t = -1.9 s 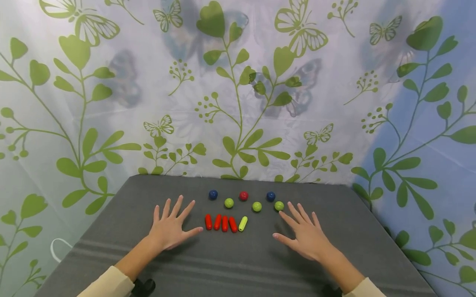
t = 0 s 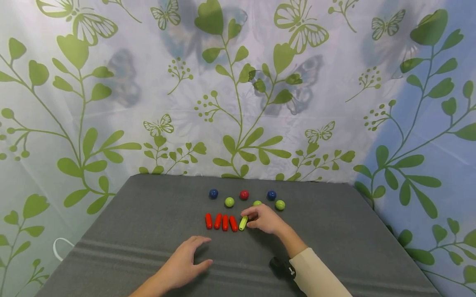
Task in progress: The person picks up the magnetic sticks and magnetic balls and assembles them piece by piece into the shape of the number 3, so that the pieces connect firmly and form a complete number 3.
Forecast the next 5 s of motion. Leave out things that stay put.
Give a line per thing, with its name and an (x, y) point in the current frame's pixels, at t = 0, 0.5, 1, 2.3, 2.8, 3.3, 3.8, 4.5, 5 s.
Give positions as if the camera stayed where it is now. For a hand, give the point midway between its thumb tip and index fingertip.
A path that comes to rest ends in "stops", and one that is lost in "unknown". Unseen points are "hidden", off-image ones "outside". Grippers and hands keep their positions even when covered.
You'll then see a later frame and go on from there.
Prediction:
lime green magnetic stick: (243, 223) (244, 224) (245, 228) (250, 258) (247, 264) (243, 269) (243, 270) (243, 274) (244, 277)
left hand: (215, 254) (216, 257) (218, 255) (236, 258) (241, 266) (243, 272) (243, 274) (241, 277) (243, 280)
right hand: (247, 222) (249, 224) (251, 230) (259, 260) (255, 268) (252, 273) (253, 274) (277, 226) (284, 206)

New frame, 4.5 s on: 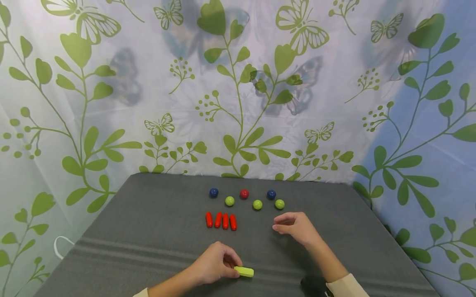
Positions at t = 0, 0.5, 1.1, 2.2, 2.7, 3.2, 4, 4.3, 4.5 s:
green magnetic ball: (280, 205) (280, 205) (279, 204) (279, 208) (276, 222) (272, 238) (268, 260) (268, 268) (266, 272)
right hand: (277, 225) (284, 206) (282, 202) (281, 208) (278, 222) (274, 239) (270, 263) (271, 270) (269, 275)

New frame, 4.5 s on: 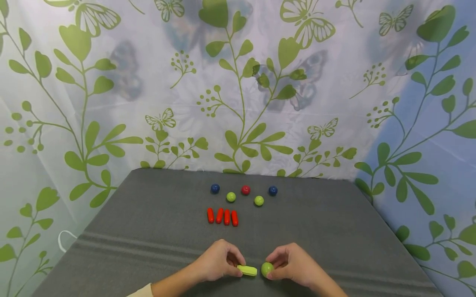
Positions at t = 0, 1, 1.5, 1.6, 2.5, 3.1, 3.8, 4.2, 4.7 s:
blue magnetic ball: (215, 189) (215, 189) (215, 189) (215, 189) (215, 189) (215, 189) (214, 192) (219, 197) (224, 204)
left hand: (246, 273) (244, 253) (225, 196) (222, 191) (221, 188) (220, 189) (219, 193) (224, 198) (229, 207)

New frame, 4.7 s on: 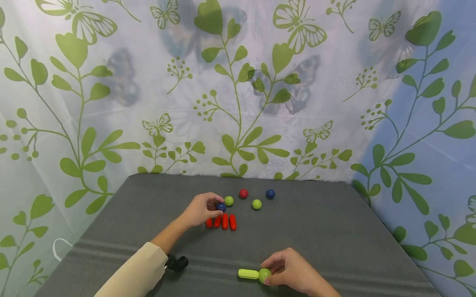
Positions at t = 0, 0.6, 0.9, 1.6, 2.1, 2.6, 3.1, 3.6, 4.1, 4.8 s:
blue magnetic ball: (221, 207) (226, 224) (227, 234) (229, 258) (231, 264) stops
left hand: (226, 210) (231, 226) (233, 237) (235, 261) (237, 267) (239, 269) (244, 270) (246, 271) stops
right hand: (266, 276) (267, 277) (268, 276) (266, 275) (266, 274) (266, 273) (266, 267) (260, 245) (246, 223) (235, 220)

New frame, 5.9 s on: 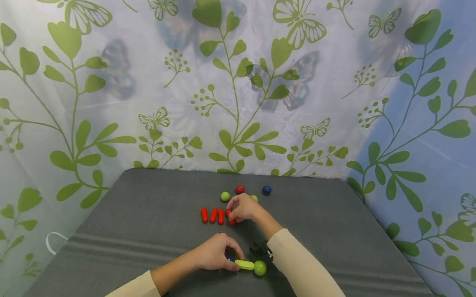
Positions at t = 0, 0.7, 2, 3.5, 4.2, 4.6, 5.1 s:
red magnetic stick: (231, 217) (242, 222) (259, 248) stops
left hand: (244, 268) (254, 271) (254, 269) (260, 268) stops
right hand: (232, 216) (244, 220) (261, 245) (263, 246) (271, 214) (273, 197) (270, 189)

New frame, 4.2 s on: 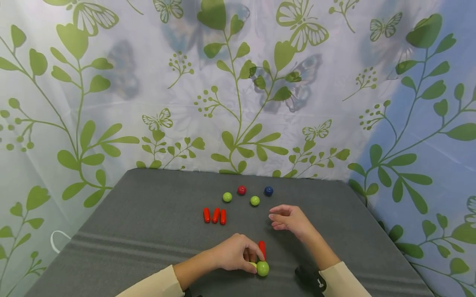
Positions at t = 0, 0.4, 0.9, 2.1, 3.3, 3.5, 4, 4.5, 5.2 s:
blue magnetic ball: (269, 191) (269, 191) (268, 191) (269, 197) (266, 229) (265, 232) stops
left hand: (263, 269) (264, 269) (264, 269) (265, 270) (268, 265) (268, 264) (268, 264) (267, 263) (230, 216)
right hand: (273, 215) (275, 198) (272, 190) (271, 196) (269, 230) (268, 232) (268, 233) (268, 233) (269, 239)

